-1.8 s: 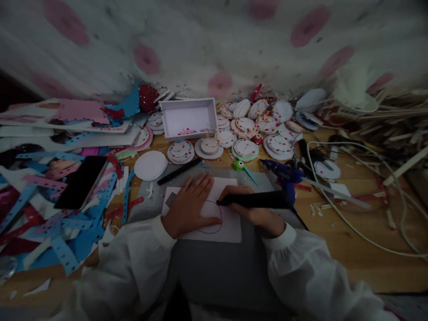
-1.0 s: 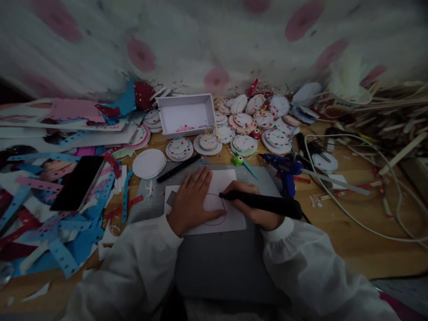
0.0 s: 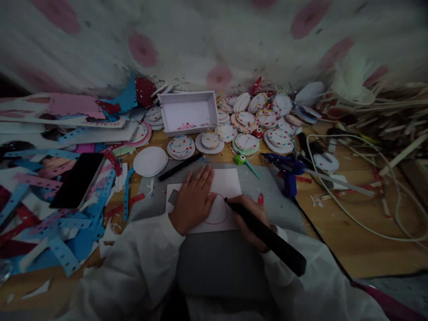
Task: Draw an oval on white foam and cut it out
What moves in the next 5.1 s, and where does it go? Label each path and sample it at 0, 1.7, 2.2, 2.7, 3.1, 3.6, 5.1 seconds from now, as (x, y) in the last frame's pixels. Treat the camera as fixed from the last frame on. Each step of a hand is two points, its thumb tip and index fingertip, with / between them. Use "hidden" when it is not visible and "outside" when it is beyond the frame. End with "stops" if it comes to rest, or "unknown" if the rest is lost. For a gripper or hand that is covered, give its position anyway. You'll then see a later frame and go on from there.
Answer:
black craft knife: (263, 233) (293, 274) (307, 264) (243, 221) (245, 230) (241, 233) (256, 236)
right hand: (235, 214)/(230, 206) (253, 241)/(248, 234) (260, 221)/(267, 215) (216, 200)/(220, 197) (215, 203)/(217, 198) (215, 203)/(215, 200) (220, 212)/(221, 211)

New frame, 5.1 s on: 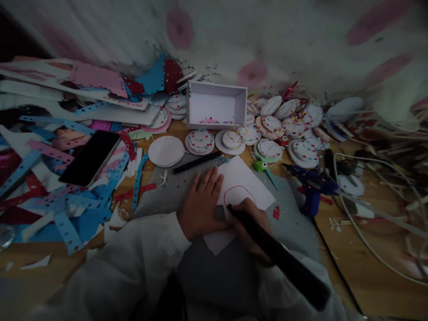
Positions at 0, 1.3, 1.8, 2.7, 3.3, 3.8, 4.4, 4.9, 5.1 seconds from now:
black craft knife: (275, 251) (253, 254) (255, 247) (251, 251) (256, 259) (253, 250) (254, 242) (257, 255) (256, 258)
left hand: (235, 224)/(223, 177) (224, 222)/(224, 177) (224, 223)/(224, 177) (223, 217)/(224, 176) (224, 220)/(224, 176) (221, 232)/(217, 184) stops
right hand: (235, 217)/(236, 216) (222, 214)/(220, 209) (223, 211)/(223, 206) (222, 214)/(220, 212) (223, 219)/(222, 219) (222, 219)/(219, 213) (224, 219)/(222, 215) (224, 227)/(222, 223) (225, 229)/(222, 226)

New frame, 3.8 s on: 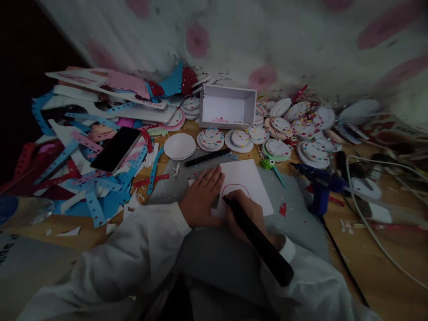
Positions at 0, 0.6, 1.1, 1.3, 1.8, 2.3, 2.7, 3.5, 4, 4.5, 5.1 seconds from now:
black craft knife: (257, 237) (258, 231) (261, 242) (260, 245) (267, 243) (273, 238) (274, 251) (267, 232) (263, 230) (269, 238) (281, 230)
right hand: (229, 208)/(226, 203) (230, 209)/(228, 204) (230, 216)/(228, 211) (230, 217)/(228, 213) (232, 217)/(230, 213) (236, 221)/(231, 215) (239, 227)/(233, 224) (233, 219)/(228, 213) (230, 216)/(223, 212) (232, 221)/(231, 223) (245, 224)/(238, 223)

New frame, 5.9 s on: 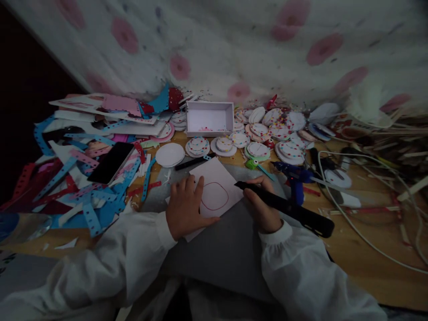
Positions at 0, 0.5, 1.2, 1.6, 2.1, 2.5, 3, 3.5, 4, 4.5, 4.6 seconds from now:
black craft knife: (282, 205) (266, 214) (263, 222) (260, 223) (269, 221) (269, 220) (267, 223) (260, 223) (254, 226) (252, 233) (251, 233)
left hand: (217, 216)/(205, 177) (224, 215)/(225, 186) stops
right hand: (246, 188)/(249, 186) (235, 196)/(234, 192) (234, 201)/(231, 199) (234, 201)/(231, 200) (237, 201)/(234, 196) (235, 198)/(233, 196) (235, 200)/(233, 197) (233, 202)/(231, 199) (233, 203)/(233, 202) (232, 206)/(231, 207) (231, 206)/(231, 208)

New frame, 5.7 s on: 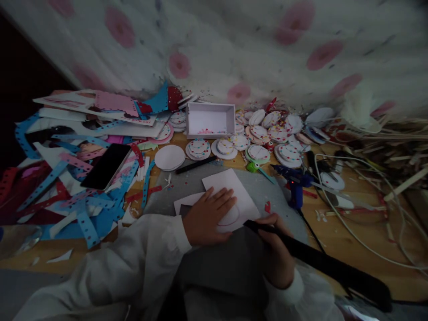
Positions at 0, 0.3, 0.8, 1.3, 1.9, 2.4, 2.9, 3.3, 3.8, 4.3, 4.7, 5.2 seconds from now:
white foam sheet with red oval: (219, 207) (216, 206) (209, 200) (215, 199) (216, 199) hidden hidden hidden (216, 199) hidden hidden hidden
black craft knife: (309, 256) (330, 255) (307, 224) (258, 184) (253, 186) (254, 186) (254, 184) (253, 184) (254, 185) (254, 184) (255, 184) (260, 185)
left hand: (232, 236)/(236, 201) (217, 233)/(233, 209) (209, 226)/(208, 182) (227, 213)/(215, 178) (224, 207)/(216, 172) unknown
right hand: (263, 229)/(263, 232) (276, 221)/(277, 219) (273, 207)/(266, 192) (232, 178)/(234, 176) (226, 182)/(231, 183) (226, 182)/(231, 183) (226, 181)/(231, 182) (225, 182)/(230, 184) (224, 183)/(229, 185) (225, 183)/(228, 187) (229, 181)/(235, 189) (233, 182)/(240, 189)

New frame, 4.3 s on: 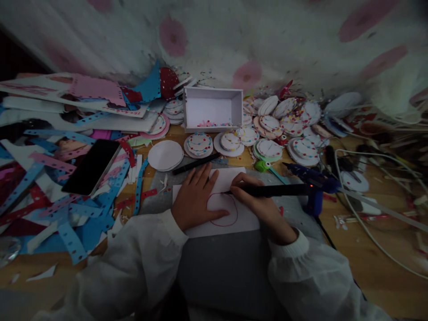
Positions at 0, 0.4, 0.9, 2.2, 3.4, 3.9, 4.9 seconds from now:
black craft knife: (267, 191) (269, 190) (275, 192) (290, 204) (283, 221) (282, 224) (283, 246)
right hand: (231, 188)/(235, 193) (236, 186)/(243, 195) (240, 187)/(249, 195) (256, 192)/(252, 187) (245, 203)/(240, 199) (244, 205)/(239, 202) (247, 217)/(243, 213)

